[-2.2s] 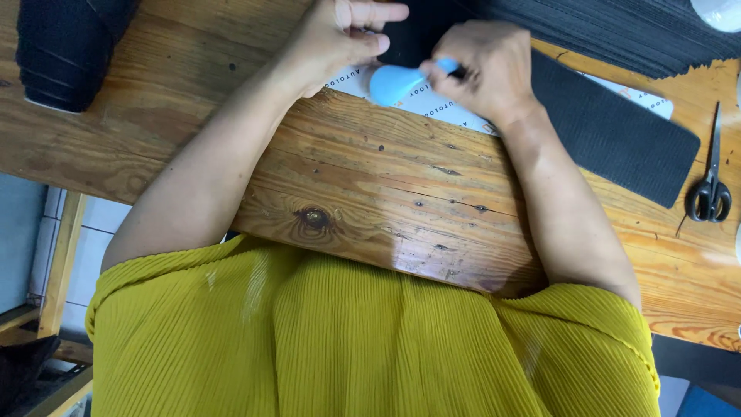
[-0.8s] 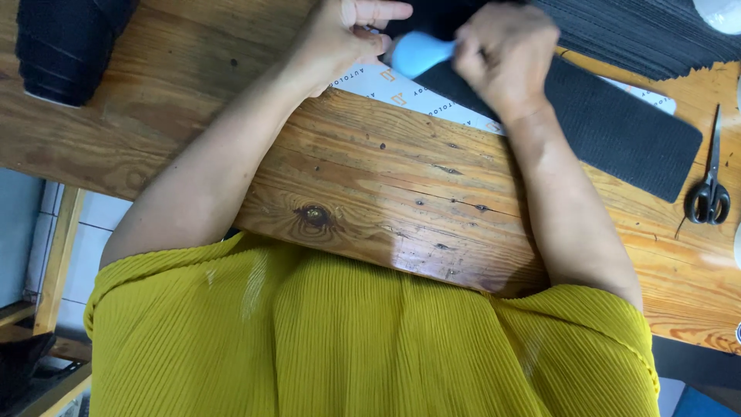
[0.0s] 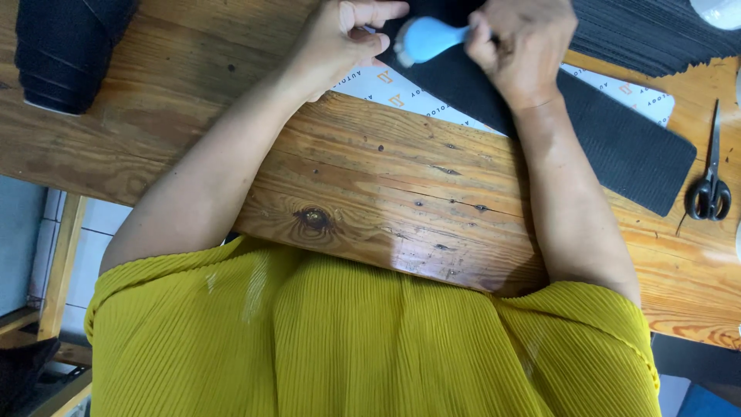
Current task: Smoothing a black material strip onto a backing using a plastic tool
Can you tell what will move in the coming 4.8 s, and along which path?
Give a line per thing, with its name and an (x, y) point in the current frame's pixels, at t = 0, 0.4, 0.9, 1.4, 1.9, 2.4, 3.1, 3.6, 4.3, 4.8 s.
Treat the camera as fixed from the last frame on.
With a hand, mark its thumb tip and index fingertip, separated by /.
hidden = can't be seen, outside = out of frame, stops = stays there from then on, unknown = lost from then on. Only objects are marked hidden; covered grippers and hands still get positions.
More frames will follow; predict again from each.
light blue plastic brush: (433, 38) (438, 32) (429, 60) (433, 61) (429, 43) (433, 41) (414, 55) (423, 47) (430, 39) (434, 41)
right hand: (475, 11)/(502, 47) (486, 8)/(501, 40) (463, 24)/(490, 54) (463, 24)/(490, 54) (466, 8)/(494, 43) (474, 11)/(500, 42) (449, 23)/(479, 51) (462, 23)/(485, 48) (472, 16)/(498, 48) (472, 15)/(489, 41)

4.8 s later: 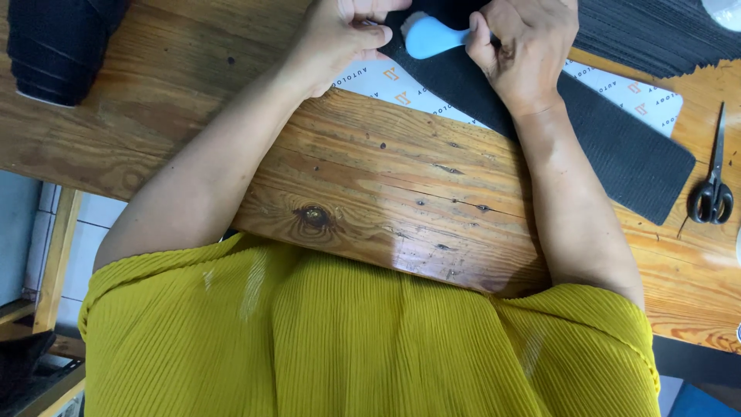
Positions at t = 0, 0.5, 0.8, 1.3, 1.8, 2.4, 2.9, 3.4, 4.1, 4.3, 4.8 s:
light blue plastic brush: (439, 37) (436, 33) (442, 25) (440, 30) (445, 26) (447, 22) (447, 23) (429, 37) (426, 33) stops
left hand: (392, 37)/(407, 0) (393, 36)/(409, 13) (394, 36)/(372, 39) (396, 33)/(385, 32) (395, 33)/(394, 31) (384, 30)/(408, 3) (387, 27)/outside (382, 37)/outside (379, 38)/outside (376, 38)/outside (374, 35)/outside
right hand: (479, 11)/(495, 39) (484, 1)/(504, 37) outside/(511, 36) (487, 3)/(503, 32) outside/(512, 37) outside/(514, 38) outside/(514, 38) (467, 14)/(494, 42) (457, 19)/(479, 32) (450, 22)/(471, 34) (454, 17)/(473, 29)

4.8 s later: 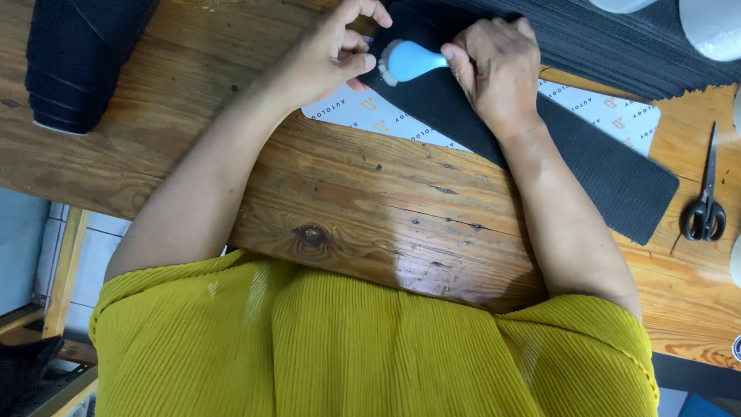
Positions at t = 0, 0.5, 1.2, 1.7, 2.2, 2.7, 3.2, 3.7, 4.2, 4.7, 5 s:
light blue plastic brush: (416, 60) (403, 83) (414, 70) (402, 79) (417, 59) (420, 61) (425, 46) (420, 57) (422, 68) (422, 67) (437, 60)
left hand: (370, 61)/(387, 26) (368, 58)/(388, 23) (380, 85)/(387, 24) (376, 85)/(368, 62) (380, 81)/(375, 75) (380, 78)/(375, 70) (380, 81)/(370, 75) (379, 80)/(368, 76) (379, 78)/(373, 76) (380, 71)/(373, 80) (381, 71)/(377, 75)
right hand: (446, 47)/(465, 55) (417, 96)/(443, 76) (435, 76)/(456, 66) (418, 86)/(443, 76) (433, 65)/(463, 61) (437, 63)/(465, 59) (444, 56)/(468, 55) (435, 64)/(459, 61) (435, 66)/(461, 70) (438, 61)/(464, 70) (453, 51)/(482, 61)

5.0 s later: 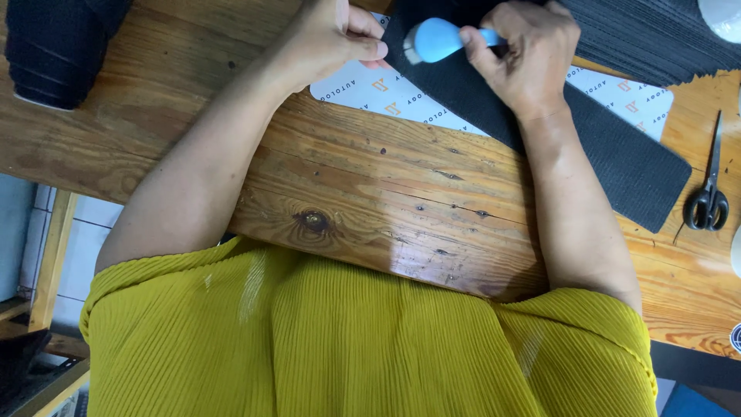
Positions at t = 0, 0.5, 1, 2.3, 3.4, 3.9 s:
light blue plastic brush: (446, 39) (443, 37) (428, 46) (393, 111) (469, 79) (489, 126)
black material strip: (536, 109) (536, 110) (535, 110) (530, 115) (506, 97) (501, 97)
left hand: (386, 51)/(382, 56) (390, 50)/(379, 61) (384, 53)/(371, 66) (382, 31)/outside (348, 52)/(381, 15) (340, 41)/outside
right hand: (464, 29)/(492, 42) (462, 23)/(489, 42) (447, 42)/(471, 50) (402, 104)/(427, 93) (482, 76)/(496, 68) (508, 111)/(513, 117)

